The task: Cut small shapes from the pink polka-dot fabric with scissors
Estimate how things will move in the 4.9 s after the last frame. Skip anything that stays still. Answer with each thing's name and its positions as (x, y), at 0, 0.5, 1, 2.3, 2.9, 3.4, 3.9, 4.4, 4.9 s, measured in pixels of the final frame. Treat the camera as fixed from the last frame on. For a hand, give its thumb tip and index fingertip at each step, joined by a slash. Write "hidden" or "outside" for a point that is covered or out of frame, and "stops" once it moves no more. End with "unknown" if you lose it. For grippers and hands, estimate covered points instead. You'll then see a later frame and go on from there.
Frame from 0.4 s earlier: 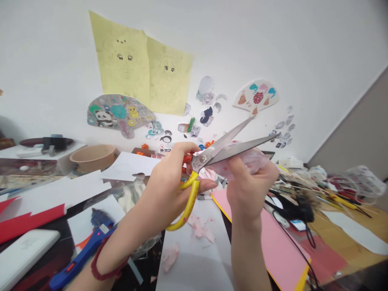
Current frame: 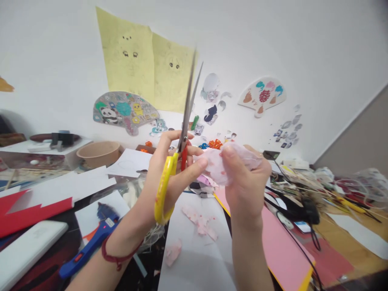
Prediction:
yellow and red handled scissors: (182, 141) (171, 138) (197, 156) (198, 159) (200, 158) (200, 158) (200, 160) (200, 162) (191, 147)
pink polka-dot fabric piece: (229, 162) (211, 160) (226, 157) (232, 159) (233, 160) (233, 160) (237, 161) (241, 161) (237, 161)
left hand: (209, 158)/(190, 139) (197, 154)/(180, 135) (213, 175)/(193, 145) (214, 179)/(196, 157) (212, 171)/(198, 157) (211, 171)/(199, 158) (215, 174)/(199, 160) (211, 177)/(195, 164) (202, 166)/(190, 150)
right hand: (223, 146)/(228, 164) (210, 151)/(211, 156) (220, 150)/(223, 143) (221, 153)/(224, 149) (223, 151)/(223, 156) (224, 150)/(221, 157) (226, 151)/(223, 156) (232, 154)/(233, 157) (229, 151)/(233, 164)

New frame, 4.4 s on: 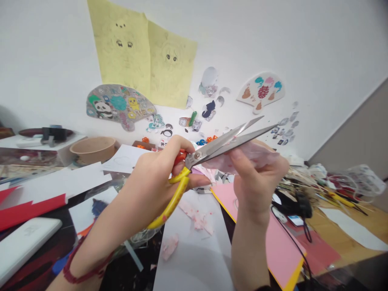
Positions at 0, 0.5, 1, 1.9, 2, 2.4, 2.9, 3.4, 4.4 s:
yellow and red handled scissors: (196, 157) (187, 141) (181, 142) (180, 139) (179, 140) (182, 137) (191, 145) (198, 154) (200, 155)
pink polka-dot fabric piece: (239, 156) (235, 155) (208, 167) (210, 164) (209, 165) (206, 165) (226, 157) (233, 158) (236, 158)
left hand: (207, 173)/(191, 159) (198, 161)/(186, 144) (204, 159)/(185, 138) (202, 158)/(182, 138) (201, 155)/(181, 138) (202, 157)/(183, 139) (204, 170)/(188, 137) (215, 171)/(196, 150) (210, 170)/(196, 154)
right hand: (229, 148)/(231, 152) (227, 146)/(230, 159) (197, 165)/(205, 173) (199, 160)/(203, 160) (197, 160)/(203, 162) (194, 162)/(202, 167) (216, 145)/(218, 153) (223, 147)/(228, 148) (228, 147)/(227, 155)

